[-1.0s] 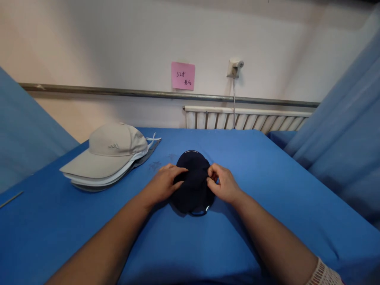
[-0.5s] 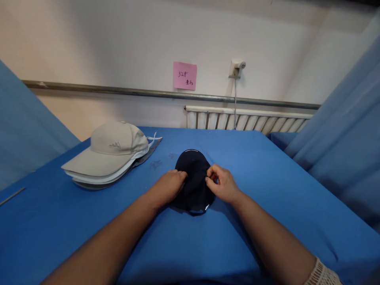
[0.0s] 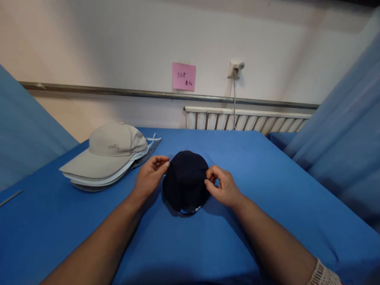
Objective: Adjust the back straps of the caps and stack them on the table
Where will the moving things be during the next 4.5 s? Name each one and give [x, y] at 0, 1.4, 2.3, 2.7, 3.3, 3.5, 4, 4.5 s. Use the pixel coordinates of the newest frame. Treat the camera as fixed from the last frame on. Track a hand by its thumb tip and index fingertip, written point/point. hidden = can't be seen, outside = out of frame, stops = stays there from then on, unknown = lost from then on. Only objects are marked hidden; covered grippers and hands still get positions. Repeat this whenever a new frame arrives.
navy baseball cap: [186, 182] [183, 187] [182, 189] [181, 189] [193, 183] [196, 192] stops
left hand: [171, 163]/[169, 161] [181, 181]/[185, 170] [174, 176]/[179, 170] [174, 176]/[178, 170] [172, 167]/[180, 164] [177, 173]/[186, 171] [179, 176]/[187, 173] [180, 174]/[187, 172]
right hand: [207, 183]/[209, 182] [199, 186]/[201, 186] [189, 162]/[188, 163] [183, 161]/[189, 162] [208, 164]/[210, 168] [209, 175]/[206, 168] [203, 181]/[202, 179] [207, 183]/[208, 182]

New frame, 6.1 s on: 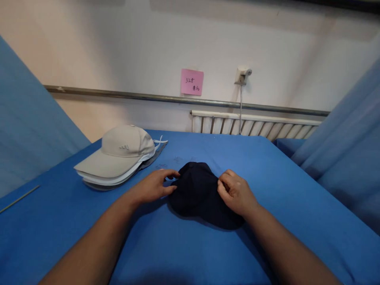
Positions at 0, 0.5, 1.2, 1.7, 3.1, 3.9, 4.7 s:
navy baseball cap: [201, 194] [200, 189] [199, 191] [202, 192] [201, 204] [201, 186] [197, 183]
left hand: [174, 186]/[181, 178] [167, 170]/[168, 169] [171, 170]/[173, 171] [180, 182]/[185, 179] [190, 165]/[189, 162] [195, 148]/[193, 147] [184, 145]/[183, 143]
right hand: [221, 183]/[222, 191] [222, 183]/[223, 191] [220, 183]/[221, 191] [219, 183]/[220, 190] [218, 179]/[215, 176] [222, 179]/[223, 181] [216, 197]/[221, 204]

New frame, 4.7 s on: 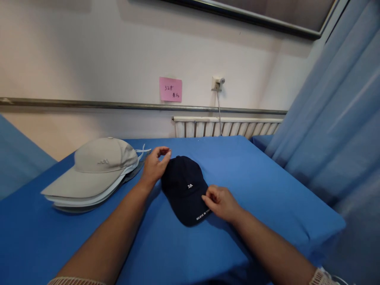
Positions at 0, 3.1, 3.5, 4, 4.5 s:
navy baseball cap: [186, 188] [237, 140] stops
beige baseball cap: [97, 166] hidden [112, 145] [182, 177] [184, 172]
right hand: [205, 198]/[210, 204] [192, 190]/[192, 186] [191, 187]/[193, 185] [220, 159]/[213, 163] [209, 169]/[213, 169]

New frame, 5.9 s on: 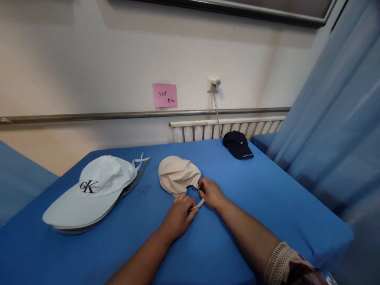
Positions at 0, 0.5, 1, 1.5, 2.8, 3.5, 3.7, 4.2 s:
beige baseball cap: [179, 176] [174, 175] [175, 175] [175, 174] [171, 180] [173, 179] stops
left hand: [197, 209]/[195, 211] [179, 191]/[180, 191] [183, 191]/[184, 194] [183, 192]/[184, 194] [185, 197]/[190, 196] [185, 193]/[189, 193] [185, 194]/[189, 194] [184, 195]/[187, 191]
right hand: [201, 191]/[198, 187] [190, 190]/[187, 185] [195, 192]/[192, 188] [193, 194]/[188, 190] [194, 193]/[194, 190] [191, 199]/[192, 194] [191, 199]/[192, 196] [192, 200]/[190, 198]

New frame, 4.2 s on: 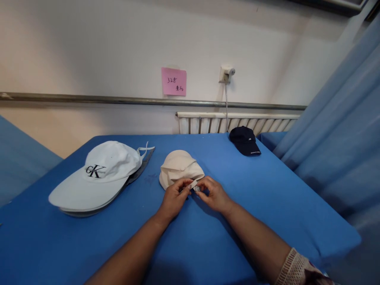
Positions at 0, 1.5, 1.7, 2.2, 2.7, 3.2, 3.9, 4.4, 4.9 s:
left hand: [191, 186]/[193, 182] [192, 190]/[194, 192] [192, 191]/[194, 194] [192, 190]/[193, 192] [192, 193]/[195, 187] [193, 191]/[195, 189] [192, 191]/[195, 193] [193, 192]/[195, 191] [191, 189]/[192, 188]

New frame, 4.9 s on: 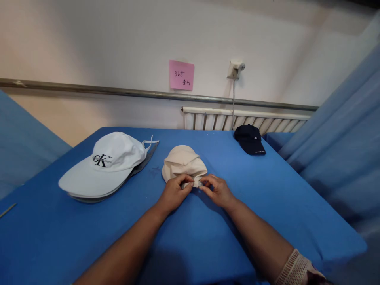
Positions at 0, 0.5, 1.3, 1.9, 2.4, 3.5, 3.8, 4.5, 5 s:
right hand: [200, 188]/[198, 183] [199, 190]/[197, 185] [200, 186]/[199, 185] [209, 178]/[209, 177] [210, 174]/[211, 175] [197, 182]/[199, 180] [196, 183]/[199, 180] [195, 182]/[198, 181] [200, 178]/[198, 182]

